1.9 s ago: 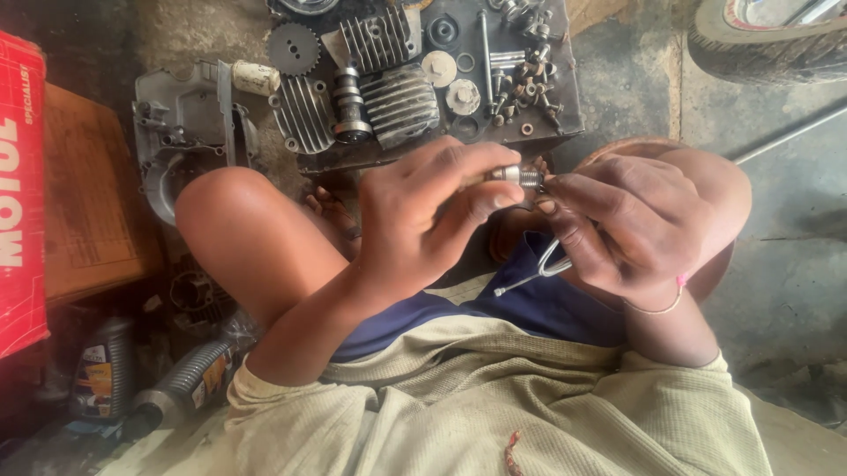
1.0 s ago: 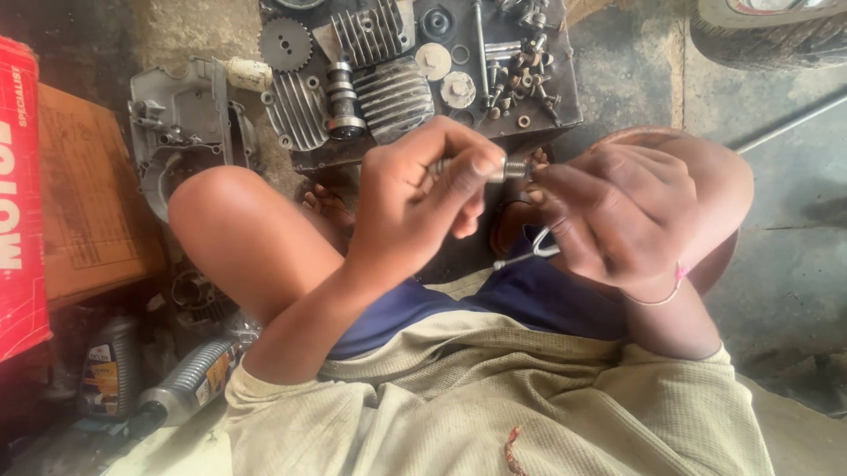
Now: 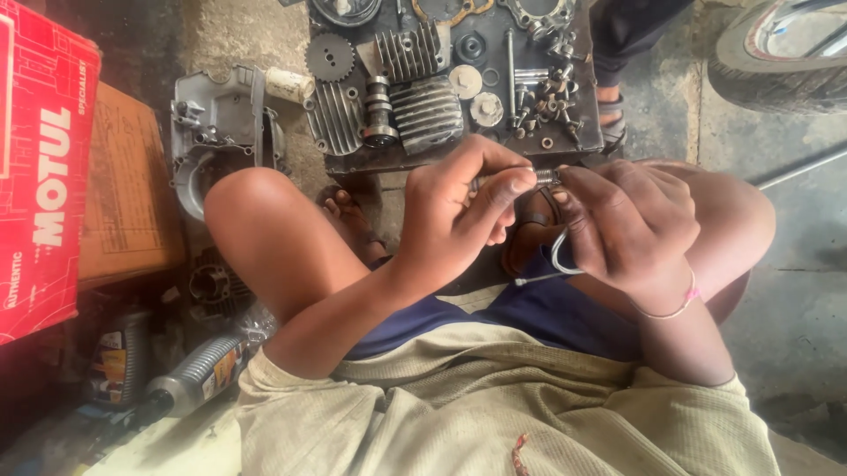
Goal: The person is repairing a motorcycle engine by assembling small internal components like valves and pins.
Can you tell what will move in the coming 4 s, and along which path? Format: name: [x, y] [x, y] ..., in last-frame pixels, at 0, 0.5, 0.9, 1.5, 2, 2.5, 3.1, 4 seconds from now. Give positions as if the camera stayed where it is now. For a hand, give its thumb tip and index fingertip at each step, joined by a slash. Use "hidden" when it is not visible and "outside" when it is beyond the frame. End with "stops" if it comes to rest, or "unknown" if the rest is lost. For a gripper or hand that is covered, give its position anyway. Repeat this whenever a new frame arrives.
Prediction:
spark plug: [532, 178] [530, 185] [517, 187] [504, 197] [510, 188] [519, 179] [501, 178] [476, 202]
coiled steel cable: [561, 254] [566, 266] [558, 255] [557, 263] [574, 280] [561, 268] [552, 263] [577, 261]
left hand: [524, 177]/[522, 178] [528, 194]/[519, 182] [508, 179]/[508, 190] [497, 181]/[501, 201] [521, 192]/[502, 186] [524, 187]/[503, 181] [499, 176]/[496, 181] [446, 172]/[477, 204]
right hand: [564, 187]/[569, 171] [563, 207]/[563, 186] [556, 209]/[552, 187] [545, 215]/[551, 194] [543, 208]/[549, 195] [549, 199]/[548, 184] [538, 197]/[541, 187] [580, 182]/[584, 171]

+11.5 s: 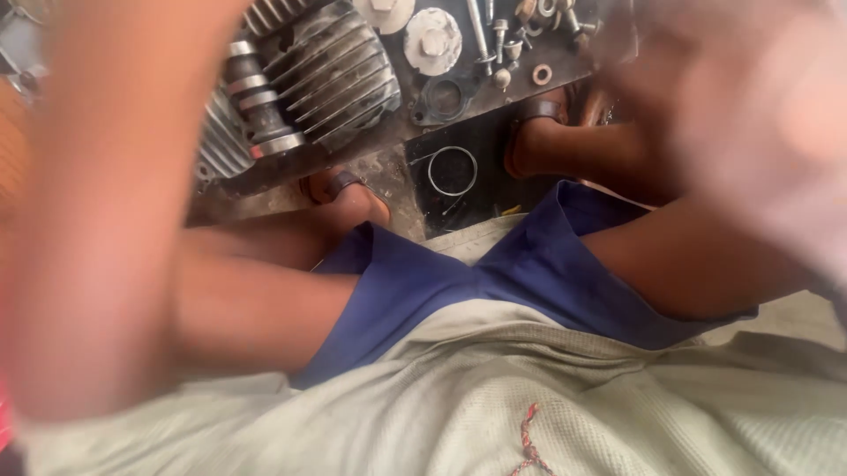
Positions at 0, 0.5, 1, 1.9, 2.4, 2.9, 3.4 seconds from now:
dark metal rocker arm: hidden [282, 62] [292, 84] [322, 106] [318, 111] [347, 129] [349, 135]

